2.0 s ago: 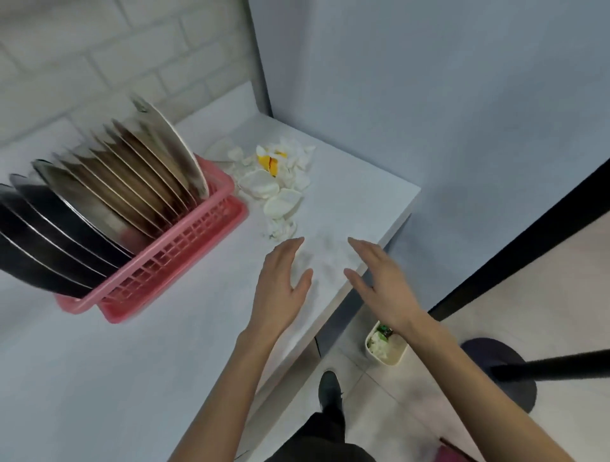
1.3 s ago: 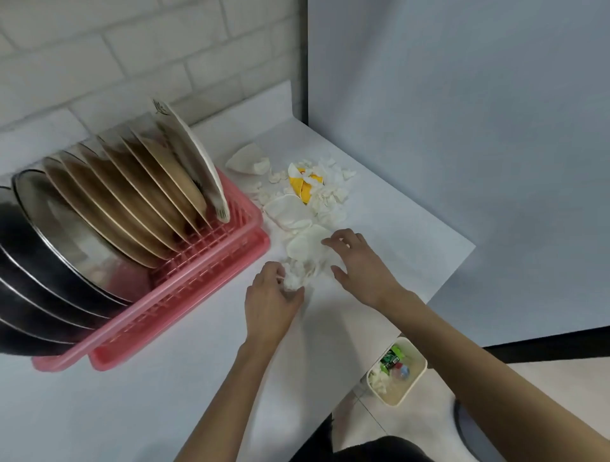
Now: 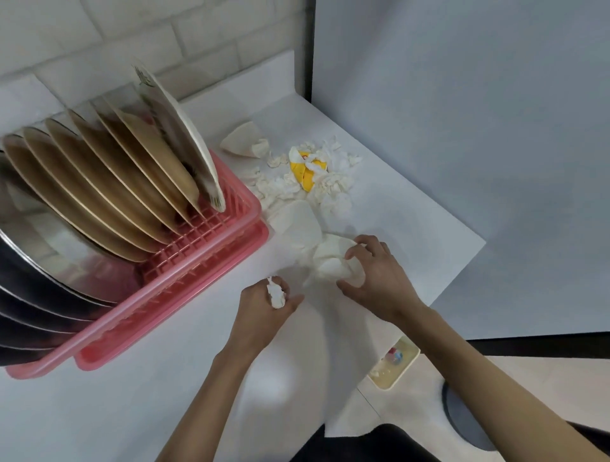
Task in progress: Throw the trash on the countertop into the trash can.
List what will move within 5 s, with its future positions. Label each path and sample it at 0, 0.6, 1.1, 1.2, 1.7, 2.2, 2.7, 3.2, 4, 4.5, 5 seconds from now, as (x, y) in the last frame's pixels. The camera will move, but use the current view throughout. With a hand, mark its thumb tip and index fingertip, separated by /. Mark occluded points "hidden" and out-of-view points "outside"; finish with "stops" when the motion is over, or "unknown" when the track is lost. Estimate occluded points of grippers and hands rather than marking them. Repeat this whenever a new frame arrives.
small crumpled white tissue: (276, 294) (329, 305) (403, 423) (410, 446) outside (399, 397) (380, 362) (372, 366) stops
crushed white paper cup: (337, 261) (401, 310) (474, 435) (481, 459) outside (442, 426) (411, 391) (402, 379) (383, 350) stops
left hand: (299, 298)/(285, 303) (356, 297)/(338, 326) (429, 424)/(427, 436) (442, 448)/outside outside (408, 410)/(406, 399) (386, 373)/(383, 362) (378, 366)/(381, 352) (372, 380)/(374, 349) (395, 390)/(395, 365) outside/(447, 428)
right hand: (339, 283)/(347, 256) (404, 340)/(412, 306) outside/(488, 452) outside outside (438, 443)/(446, 432) (409, 402)/(414, 394) (400, 391)/(405, 382) (381, 359)/(386, 350) (416, 393)/(426, 380) outside

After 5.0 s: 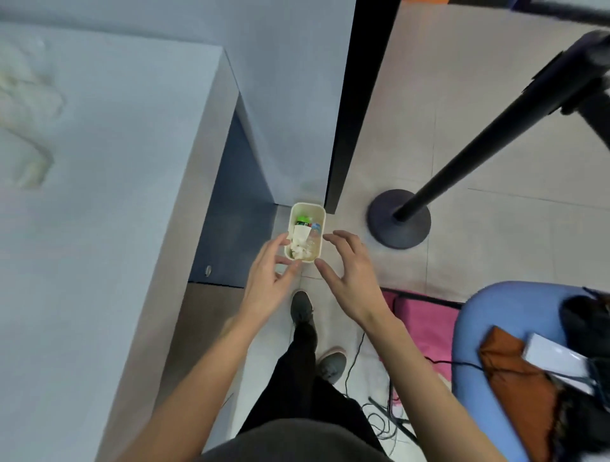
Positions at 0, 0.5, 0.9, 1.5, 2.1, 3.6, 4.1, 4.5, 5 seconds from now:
flattened white paper cup: (19, 160) (19, 160) (19, 160) (27, 152) (53, 166) (111, 154) (234, 170) (288, 231) (306, 241)
white tissue scrap: (36, 100) (36, 100) (36, 100) (36, 100) (23, 104) (141, 119) (265, 177) (358, 222) (347, 227)
left hand: (299, 261)/(290, 233) (245, 282)/(231, 247) (95, 222)/(71, 192) (44, 168)/outside (58, 181)/outside (125, 167)/(72, 111) (257, 196)/(218, 124) (307, 257)/(286, 198) (312, 266)/(300, 237)
right hand: (318, 261)/(323, 239) (293, 269)/(292, 242) (168, 193)/(166, 175) (84, 124)/(83, 117) (33, 123)/(26, 88) (132, 98)/(156, 128) (271, 160)/(300, 189) (354, 218)/(348, 230) (342, 235)/(343, 231)

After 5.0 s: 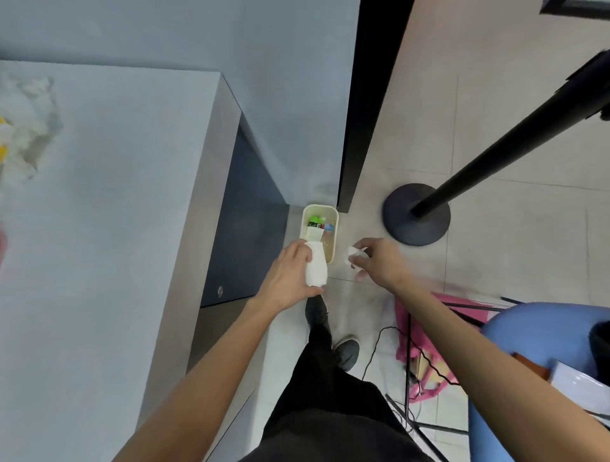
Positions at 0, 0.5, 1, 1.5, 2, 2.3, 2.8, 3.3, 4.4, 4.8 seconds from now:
flattened white paper cup: (315, 264) (315, 252) (320, 242) (319, 247) stops
white tissue scrap: (356, 254) (348, 256) (338, 256) (329, 239) (315, 221) stops
left hand: (322, 291)/(309, 260) (319, 271)/(309, 254) (323, 256)/(316, 242) (323, 259)/(317, 251) (314, 260)/(315, 251) (311, 254)/(313, 245) (316, 270)/(318, 259) (308, 286)/(309, 270) (72, 258)/(78, 241) (32, 185)/(11, 153)
right hand: (352, 259)/(353, 253) (349, 257)/(343, 253) (343, 256)/(335, 254) (330, 241)/(328, 236) (324, 235)/(325, 219) (328, 250)/(323, 243) (335, 270)/(330, 255) (326, 292)/(324, 265) (128, 233)/(125, 204) (118, 180)/(123, 157)

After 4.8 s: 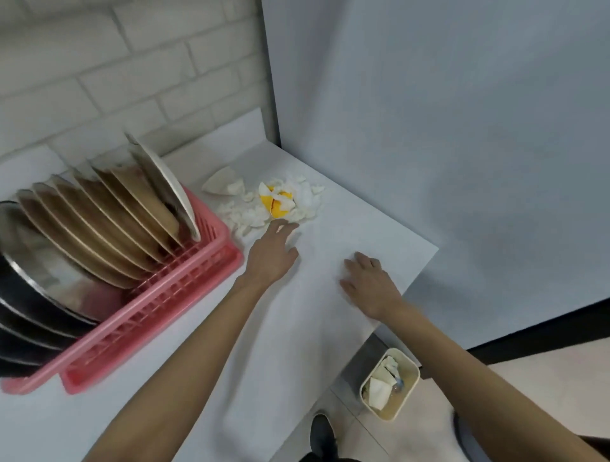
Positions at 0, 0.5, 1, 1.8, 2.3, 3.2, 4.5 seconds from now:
small white tissue wad: (294, 217) (292, 241) (289, 254) hidden hidden hidden (362, 293)
thin white tissue piece: (307, 198) (307, 198) (307, 198) (307, 192) (326, 215) (339, 288) (397, 301)
left hand: (292, 250)/(295, 225) (303, 241)/(287, 242) (293, 252)/(289, 254) (282, 246)/(289, 251) (278, 246)/(284, 254) (290, 243)/(285, 259) (373, 287)/(380, 287)
right hand: (342, 279)/(347, 262) (344, 253)/(350, 252) (308, 225)/(305, 213) (319, 192)/(320, 194) (319, 222)/(323, 214) (336, 276)/(336, 255) (399, 286)/(393, 294)

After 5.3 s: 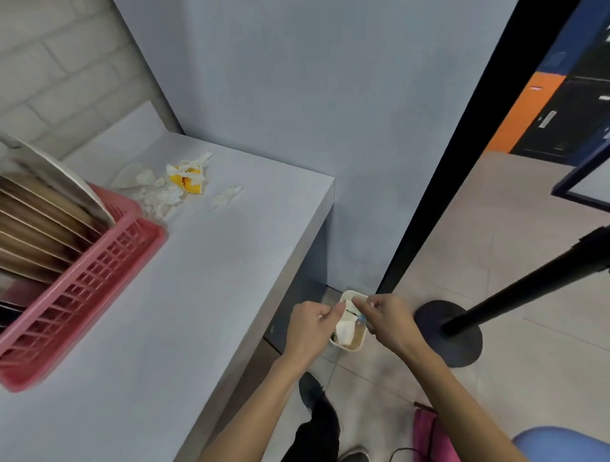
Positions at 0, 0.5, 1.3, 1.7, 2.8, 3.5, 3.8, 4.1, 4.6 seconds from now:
small white tissue wad: hidden hidden (354, 320) (351, 326) (355, 341) (355, 341) (355, 341) hidden hidden
thin white tissue piece: hidden hidden (388, 327) (382, 337) (357, 319) (360, 310) stops
left hand: (344, 303)/(327, 336) (361, 312)/(348, 346) (355, 331)/(362, 319) (350, 335)/(355, 324) (348, 347)/(349, 334) (349, 339)/(349, 324) (360, 322)/(352, 300) (363, 314)/(353, 287) (308, 286)/(292, 255)
right hand: (355, 297)/(369, 325) (380, 320)/(404, 348) (392, 332)/(387, 315) (377, 329)/(381, 328) (356, 313)/(363, 307) (363, 333)/(368, 320) (368, 325)/(375, 309) (375, 317)/(384, 295) (336, 297)/(337, 259)

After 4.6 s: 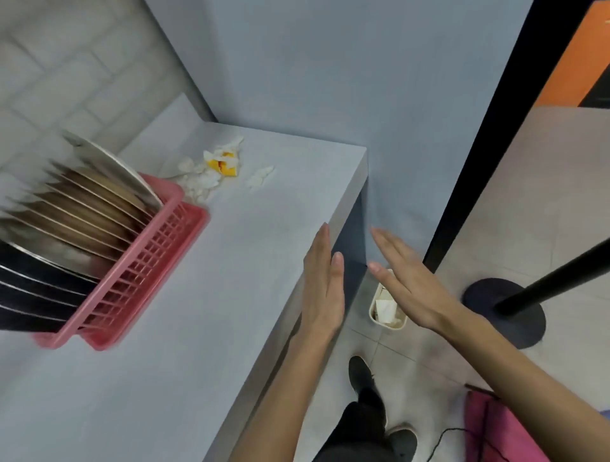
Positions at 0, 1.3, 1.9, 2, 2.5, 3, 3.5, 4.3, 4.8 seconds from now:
twisted white tissue strip: (260, 176) (261, 191) (256, 199) (254, 198) (249, 198) (244, 198) (300, 206) (359, 262) (388, 289)
torn white tissue scrap: (228, 159) (228, 159) (228, 159) (225, 159) (248, 145) hidden hidden hidden hidden
left hand: (341, 251)/(325, 224) (260, 189)/(264, 189) (256, 193)/(253, 204) (254, 191)/(252, 203) (234, 187)/(242, 198) (244, 189)/(251, 194) (308, 185)/(304, 218) (404, 293)/(382, 310) (392, 298)/(394, 290)
right hand: (370, 262)/(371, 225) (285, 187)/(287, 188) (224, 163)/(220, 148) (228, 158)/(225, 151) (245, 139)/(248, 147) (278, 174)/(278, 181) (331, 186)/(350, 193) (443, 292)/(465, 323) (435, 308)/(435, 309)

